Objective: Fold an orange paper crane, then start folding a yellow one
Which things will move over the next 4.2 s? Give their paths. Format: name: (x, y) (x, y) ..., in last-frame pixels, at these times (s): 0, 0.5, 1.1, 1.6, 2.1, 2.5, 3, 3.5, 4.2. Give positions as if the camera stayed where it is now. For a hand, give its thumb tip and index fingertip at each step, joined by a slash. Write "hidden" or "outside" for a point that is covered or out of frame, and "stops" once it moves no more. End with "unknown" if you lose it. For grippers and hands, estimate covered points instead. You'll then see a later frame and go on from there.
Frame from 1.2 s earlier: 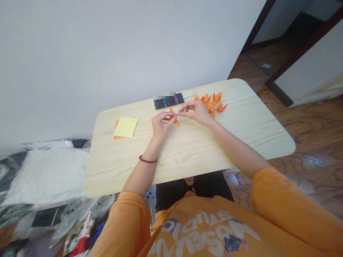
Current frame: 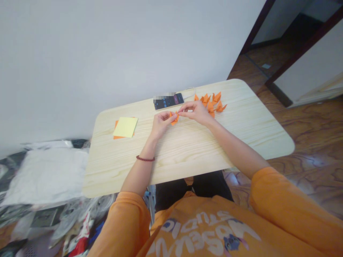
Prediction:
left hand: (179, 116)/(176, 118) (178, 117)/(173, 117) (179, 119)/(170, 116) stops

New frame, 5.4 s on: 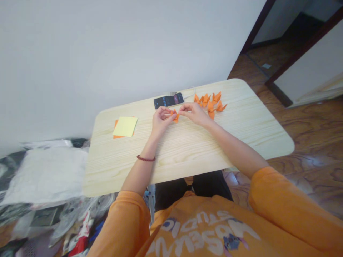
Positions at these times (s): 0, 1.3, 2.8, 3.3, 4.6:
left hand: (178, 115)/(170, 112) (175, 114)/(170, 111) (169, 110)/(168, 110) (168, 108)/(171, 107) (176, 110)/(177, 107)
right hand: (177, 112)/(180, 114) (177, 112)/(179, 113) (179, 113)/(174, 109) (176, 109)/(177, 108) unknown

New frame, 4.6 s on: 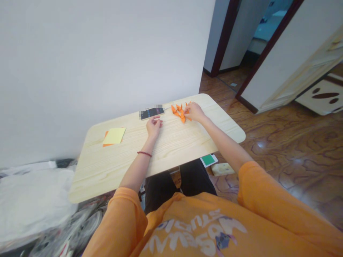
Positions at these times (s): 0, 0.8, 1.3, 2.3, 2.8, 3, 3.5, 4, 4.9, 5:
yellow paper sheet: (114, 136) (114, 136) (115, 134) (111, 131) (105, 128) (119, 126) (151, 120) (154, 118) stops
left hand: (159, 120)/(160, 117) (143, 126)/(143, 122) (127, 133)/(124, 133) (117, 132)/(116, 131) (107, 126)/(104, 124) unknown

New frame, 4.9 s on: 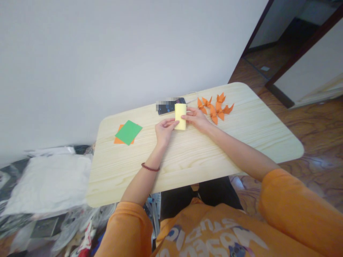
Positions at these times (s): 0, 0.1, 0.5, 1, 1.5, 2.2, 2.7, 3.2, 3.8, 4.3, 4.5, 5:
yellow paper sheet: (181, 116) (181, 117) (181, 123) (182, 125) (183, 126) (183, 127) (183, 127) (183, 127) (183, 127) (182, 124) (179, 121) (180, 122)
left hand: (179, 121)/(175, 119) (180, 121)/(176, 120) (176, 119)/(173, 117) (179, 121)/(175, 113) (178, 120)/(176, 114) (177, 120)/(176, 115) (177, 120)/(176, 115) (177, 120)/(176, 115) (177, 120)/(176, 115) (178, 120)/(168, 121) (176, 119)/(166, 123) (176, 118)/(174, 116)
right hand: (181, 117)/(181, 111) (181, 117)/(181, 112) (180, 125)/(178, 119) (181, 119)/(181, 120) (181, 120)/(181, 120) (181, 121)/(182, 120) (181, 121)/(182, 120) (181, 121)/(181, 121) (181, 121)/(182, 120) (180, 123)/(181, 123) (179, 126)/(180, 125) (179, 125)/(182, 126)

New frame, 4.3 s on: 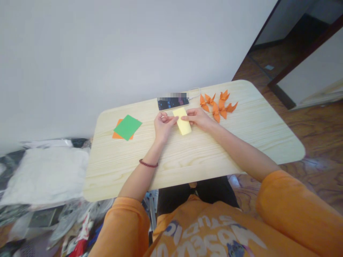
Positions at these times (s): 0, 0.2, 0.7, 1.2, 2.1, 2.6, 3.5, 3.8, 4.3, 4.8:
left hand: (179, 117)/(168, 118) (176, 115)/(166, 119) (177, 115)/(175, 112) (179, 117)/(175, 112) (181, 120)/(179, 114) (181, 120)/(180, 114) (181, 120)/(179, 114) (180, 120)/(179, 114) (177, 117)/(174, 111) (177, 117)/(173, 110)

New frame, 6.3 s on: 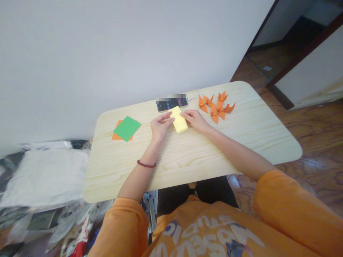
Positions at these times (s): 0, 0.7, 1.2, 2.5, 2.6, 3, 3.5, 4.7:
yellow paper sheet: (179, 120) (173, 114) (179, 120) (173, 119) (173, 122) (177, 120) (173, 120) (183, 111)
left hand: (175, 118)/(171, 113) (170, 115)/(164, 111) (175, 120)/(171, 117) (176, 120)/(174, 118) (175, 120)/(173, 118) (169, 110)/(171, 112) (171, 115)/(165, 108) (161, 119)/(161, 117)
right hand: (178, 114)/(186, 120) (178, 114)/(186, 123) (181, 116)/(183, 116) (179, 116)/(178, 114) (179, 118)/(178, 117) (181, 116)/(182, 118) (184, 115)/(184, 117) (189, 104)/(192, 106)

